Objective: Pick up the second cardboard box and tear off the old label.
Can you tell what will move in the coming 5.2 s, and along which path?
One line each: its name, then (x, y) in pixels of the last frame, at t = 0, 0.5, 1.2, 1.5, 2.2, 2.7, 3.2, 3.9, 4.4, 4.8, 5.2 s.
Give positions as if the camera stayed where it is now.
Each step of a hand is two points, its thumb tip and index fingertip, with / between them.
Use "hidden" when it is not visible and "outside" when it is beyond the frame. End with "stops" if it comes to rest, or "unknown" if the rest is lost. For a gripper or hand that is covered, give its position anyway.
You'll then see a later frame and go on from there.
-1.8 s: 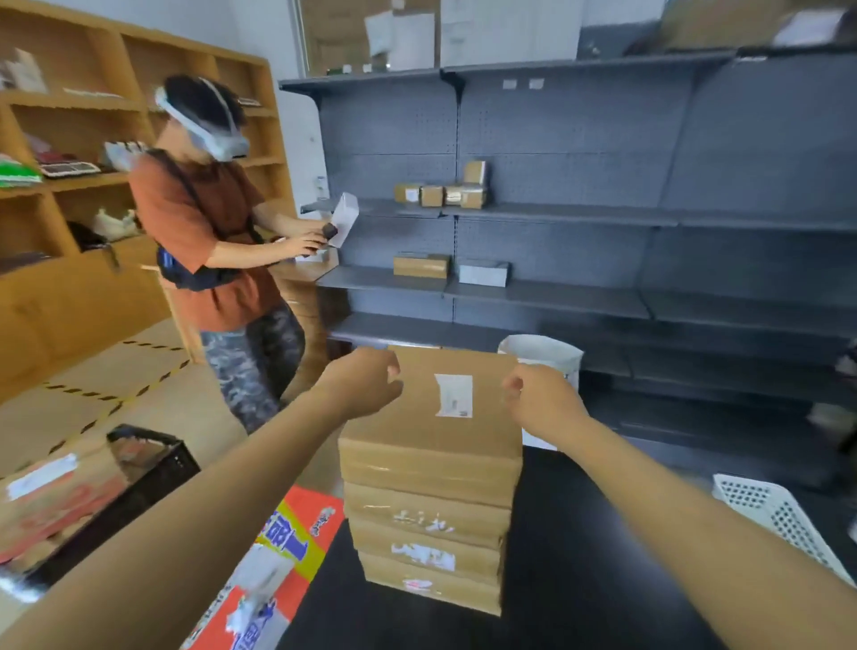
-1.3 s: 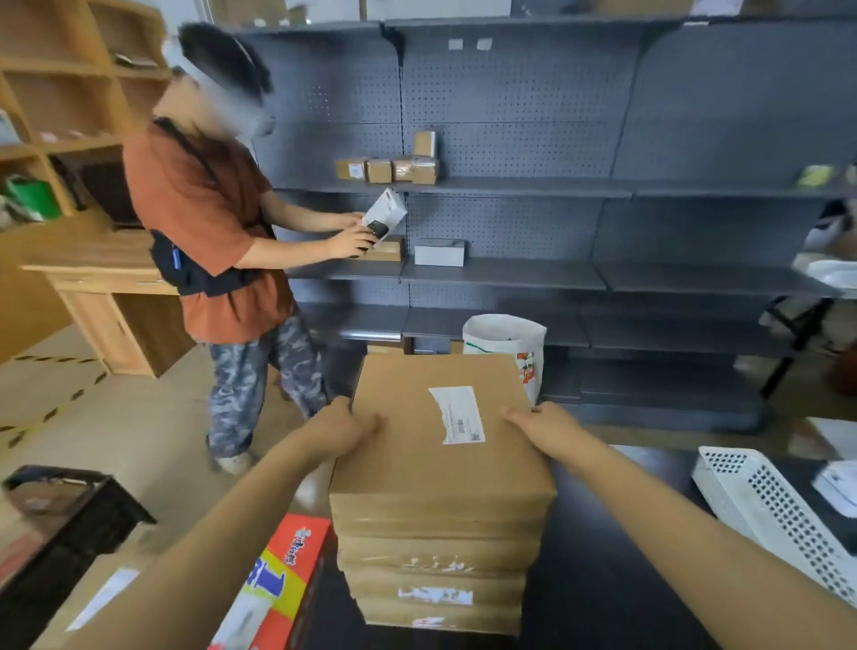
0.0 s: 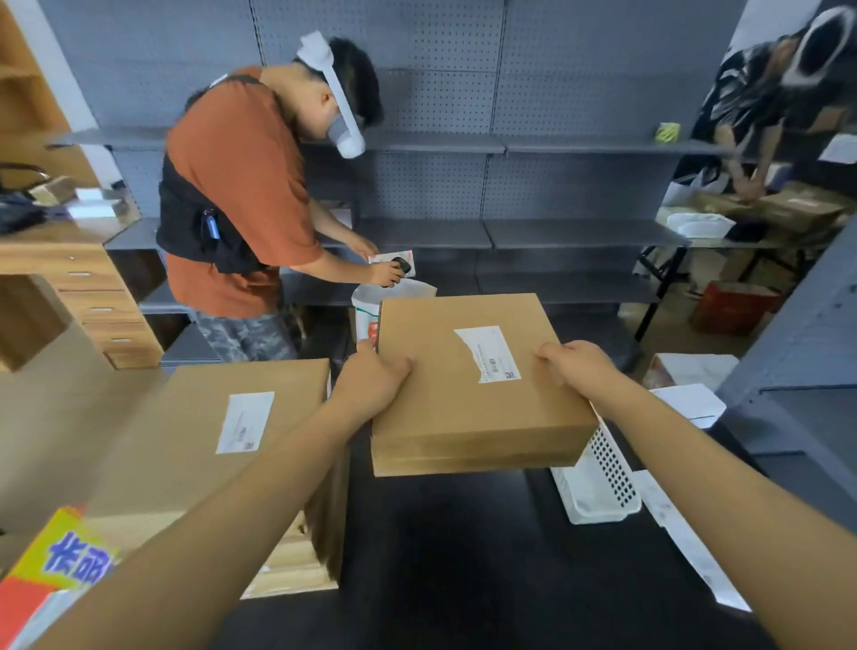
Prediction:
brown cardboard box: (475, 379) (484, 423) (470, 491) stops
torn old white label: (489, 354) (497, 408) (483, 488) (483, 486) (483, 487) (483, 485) (484, 491) (485, 491) (486, 497) (493, 497) (521, 452)
left hand: (409, 352)/(373, 338) (430, 401)/(400, 387) (428, 486)/(396, 466) (431, 485)/(422, 457) (432, 488)/(423, 459) (432, 488)/(423, 460) (433, 487)/(423, 457) (434, 490)/(428, 461) (428, 495)/(423, 465) (429, 489)/(422, 462) (431, 488)/(424, 462)
right hand: (538, 343)/(546, 353) (540, 400)/(545, 404) (518, 479)/(528, 476) (510, 474)/(508, 452) (492, 453)/(491, 461) (491, 454)/(490, 456) (490, 472)/(487, 465) (493, 474)/(487, 472) (510, 503)/(499, 501) (514, 481)/(508, 493) (530, 461)/(531, 455)

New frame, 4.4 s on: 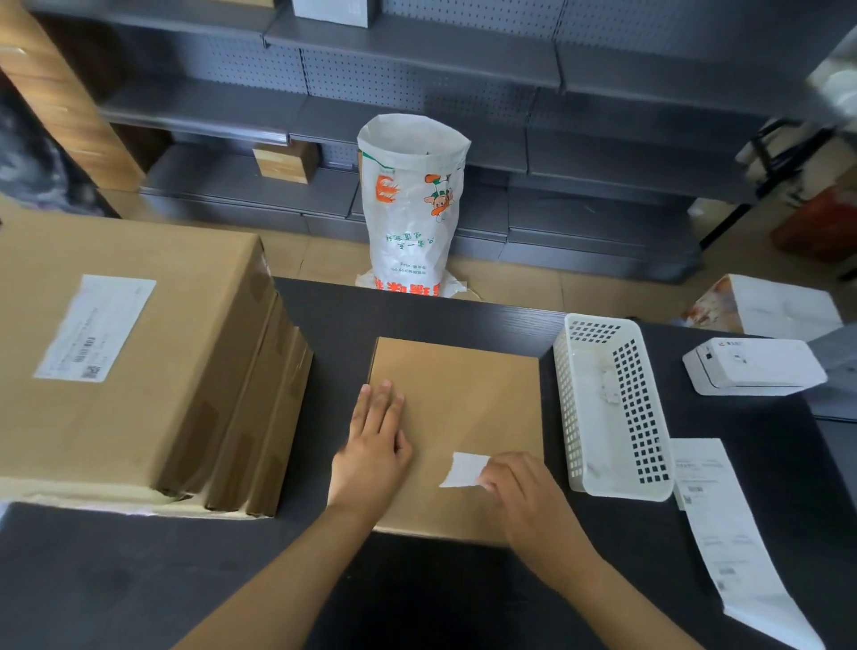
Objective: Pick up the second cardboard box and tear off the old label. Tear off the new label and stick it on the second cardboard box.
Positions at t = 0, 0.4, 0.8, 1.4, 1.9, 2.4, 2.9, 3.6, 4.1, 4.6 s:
torn old white label: (466, 470) (474, 483) (531, 429) (597, 452) (602, 445) hidden hidden hidden hidden (649, 472)
left hand: (396, 434)/(396, 395) (397, 428)/(395, 391) (400, 428)/(398, 392) (400, 429)/(399, 390) (400, 430)/(398, 390) (405, 426)/(399, 390) (435, 393)/(437, 381) (744, 497)/(716, 467) (791, 482)/(777, 464) (775, 494)/(749, 471)
right hand: (498, 483)/(484, 477) (510, 472)/(498, 473) (541, 438)/(544, 437) (583, 460)/(602, 452) (589, 457)/(607, 440) (574, 443)/(567, 431) (559, 429)/(553, 412) outside outside/(835, 502) (816, 506)/(799, 496)

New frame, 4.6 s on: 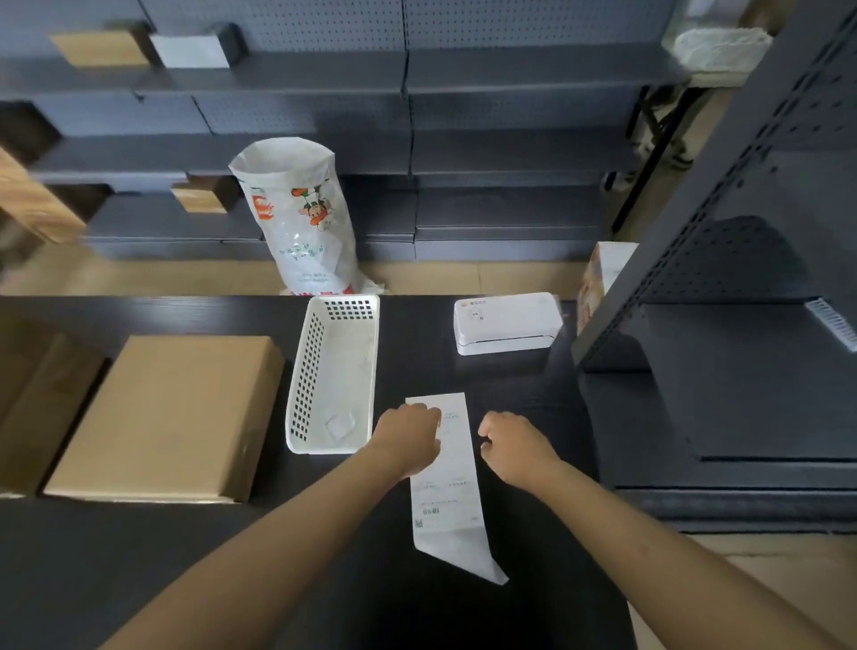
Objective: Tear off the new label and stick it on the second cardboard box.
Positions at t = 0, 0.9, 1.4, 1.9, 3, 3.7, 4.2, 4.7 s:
new white shipping label: hidden hidden hidden hidden hidden (439, 423) (392, 473) (319, 451)
strip of white label paper: (449, 485) (450, 476) (457, 463) (449, 476) (459, 461) (498, 464) (456, 450) (456, 450)
left hand: (441, 431)/(438, 414) (469, 443)/(469, 431) (476, 462)/(469, 426) (463, 449)/(466, 437) (464, 449)/(462, 442) (447, 439)/(438, 435) (419, 429)/(416, 413) (315, 406)/(330, 387)
right hand: (484, 439)/(482, 432) (471, 479)/(463, 448) (483, 432)/(460, 433) (469, 432)/(452, 438) (478, 445)/(469, 453) (501, 442)/(504, 460) (452, 401)/(446, 419) (338, 417)/(342, 427)

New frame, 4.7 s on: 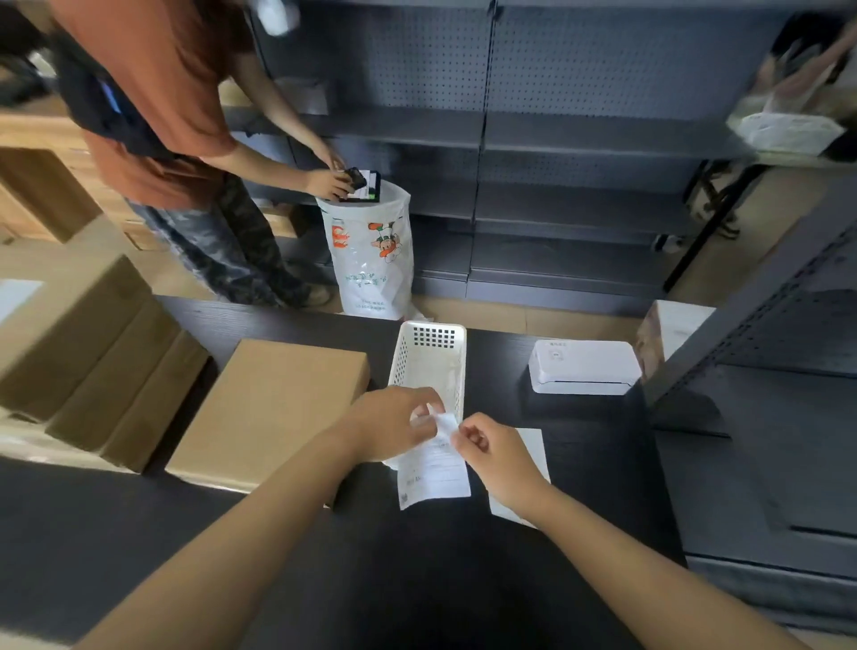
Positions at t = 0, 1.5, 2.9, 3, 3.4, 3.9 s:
brown cardboard box: (268, 413) (268, 413) (279, 415) (279, 415) (280, 384) (291, 348)
new white shipping label: (433, 462) (275, 405) (279, 409) (278, 408) (280, 381) (297, 343)
left hand: (434, 420)/(443, 404) (257, 393)/(256, 367) (235, 387)/(218, 372) (235, 387)/(225, 375) (230, 362)/(217, 347) (242, 313)/(240, 296)
right hand: (450, 433)/(456, 442) (292, 406)/(313, 374) (323, 404)/(364, 399) (322, 407)/(354, 404) (328, 377)/(354, 371) (353, 354)/(384, 347)

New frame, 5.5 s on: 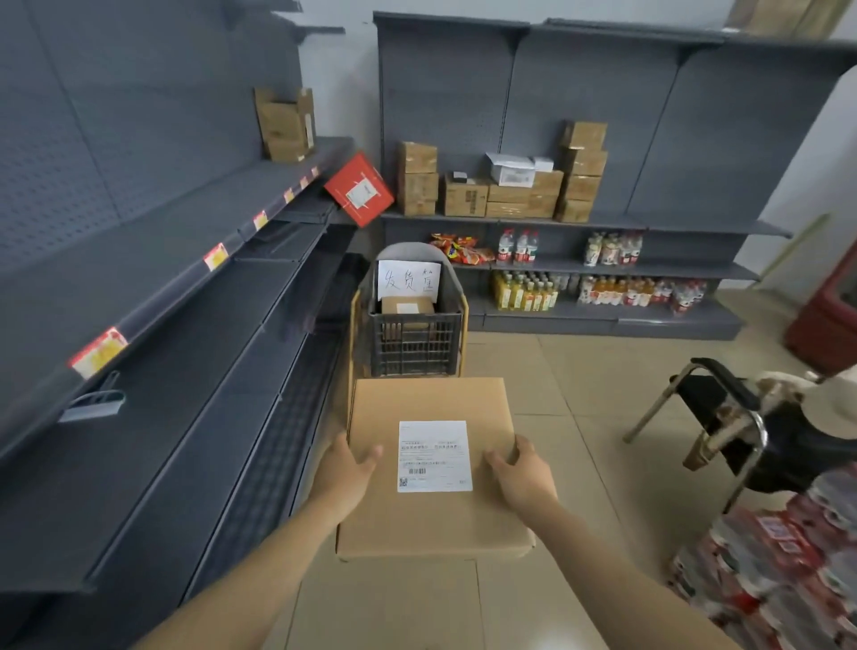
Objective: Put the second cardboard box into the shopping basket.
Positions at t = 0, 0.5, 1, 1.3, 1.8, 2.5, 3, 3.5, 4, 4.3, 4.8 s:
brown cardboard box: (433, 464) (446, 356) (428, 299) (419, 279) (417, 275) (412, 294) stops
new white shipping label: (434, 456) (447, 348) (429, 293) (419, 274) (417, 270) (412, 290) (410, 299) (410, 292) stops
left hand: (378, 444)/(357, 434) (410, 340)/(393, 339) (400, 285)/(387, 287) (395, 266)/(383, 268) (395, 263)/(386, 266) (392, 283)/(387, 286) (391, 293)/(382, 295) (391, 288)/(382, 287) (392, 246)/(390, 247) (382, 204)/(377, 205) (343, 199)/(331, 199)
right hand: (490, 448)/(511, 435) (484, 343)/(497, 341) (456, 289)/(467, 290) (443, 272)/(453, 275) (436, 268)/(445, 272) (429, 287)/(439, 291) (427, 296)/(435, 299) (431, 291)/(439, 289) (422, 250)/(423, 251) (414, 205)/(413, 205) (370, 197)/(365, 196)

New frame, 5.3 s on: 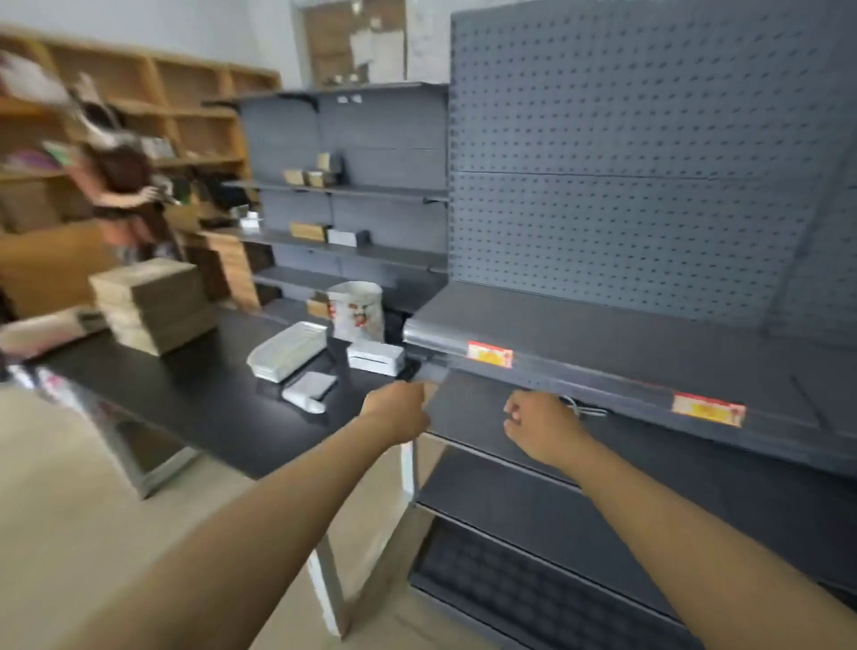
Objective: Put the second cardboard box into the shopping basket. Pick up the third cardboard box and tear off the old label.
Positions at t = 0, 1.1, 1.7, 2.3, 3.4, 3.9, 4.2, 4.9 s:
brown cardboard box: (145, 281) (145, 281) (145, 281) (145, 281) (145, 281) (145, 280) (149, 277) (190, 291)
left hand: (424, 414)/(420, 399) outside outside outside (126, 259)/(131, 258) (133, 268)/(138, 271) (137, 264)/(143, 267) (178, 273)/(183, 277)
right hand: (510, 419)/(507, 412) outside outside (36, 279)/(39, 283) (154, 267)/(161, 270) (160, 276)/(174, 279) (164, 275)/(178, 278) (207, 289)/(221, 291)

